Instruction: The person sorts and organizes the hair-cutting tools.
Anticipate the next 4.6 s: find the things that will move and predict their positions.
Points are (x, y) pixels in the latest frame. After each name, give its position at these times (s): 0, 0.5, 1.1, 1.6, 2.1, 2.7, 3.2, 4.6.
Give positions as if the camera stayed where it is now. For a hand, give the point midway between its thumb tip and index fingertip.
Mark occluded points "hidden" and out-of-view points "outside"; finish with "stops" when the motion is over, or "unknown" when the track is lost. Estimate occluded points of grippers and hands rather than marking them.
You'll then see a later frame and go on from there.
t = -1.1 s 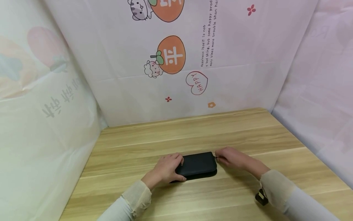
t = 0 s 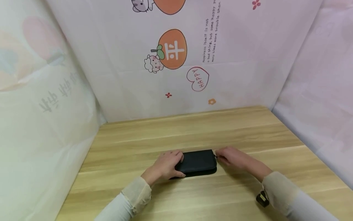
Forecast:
right hand: (223, 159) (221, 159) (222, 160) (223, 162) (223, 163) (224, 164) (224, 166) (225, 170)

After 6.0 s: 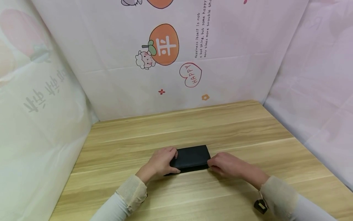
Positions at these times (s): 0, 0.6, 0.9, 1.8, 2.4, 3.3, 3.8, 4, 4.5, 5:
right hand: (216, 170) (214, 171) (214, 171) (211, 172) (209, 173) (205, 174) (203, 174) (202, 174) stops

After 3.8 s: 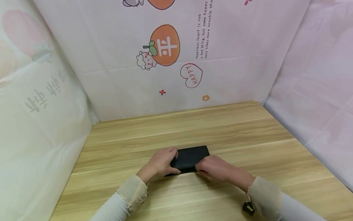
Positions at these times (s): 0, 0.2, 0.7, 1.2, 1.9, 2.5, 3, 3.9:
left hand: (182, 166) (182, 166) (182, 165) (182, 166) (181, 166) (182, 166) (185, 167) (196, 172)

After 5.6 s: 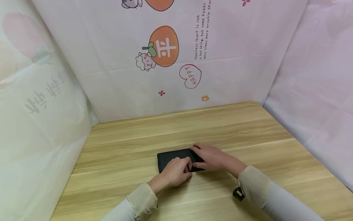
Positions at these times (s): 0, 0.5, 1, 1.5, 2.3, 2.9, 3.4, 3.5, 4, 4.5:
left hand: (195, 172) (193, 173) (193, 174) (193, 174) (189, 175) (187, 175) (186, 176) (185, 176) (182, 176) (180, 177)

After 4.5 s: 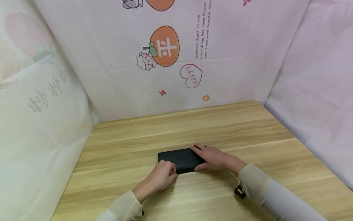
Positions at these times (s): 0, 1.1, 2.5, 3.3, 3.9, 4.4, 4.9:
left hand: (180, 176) (173, 177) (169, 177) (167, 176) (163, 174) stops

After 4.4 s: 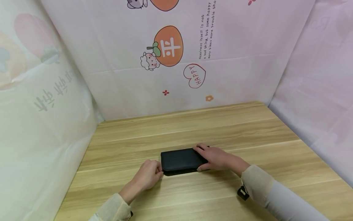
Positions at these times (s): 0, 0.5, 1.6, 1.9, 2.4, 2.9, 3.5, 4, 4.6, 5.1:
left hand: (165, 174) (164, 173) (164, 172) (163, 171) (162, 169) (162, 168) (162, 167) stops

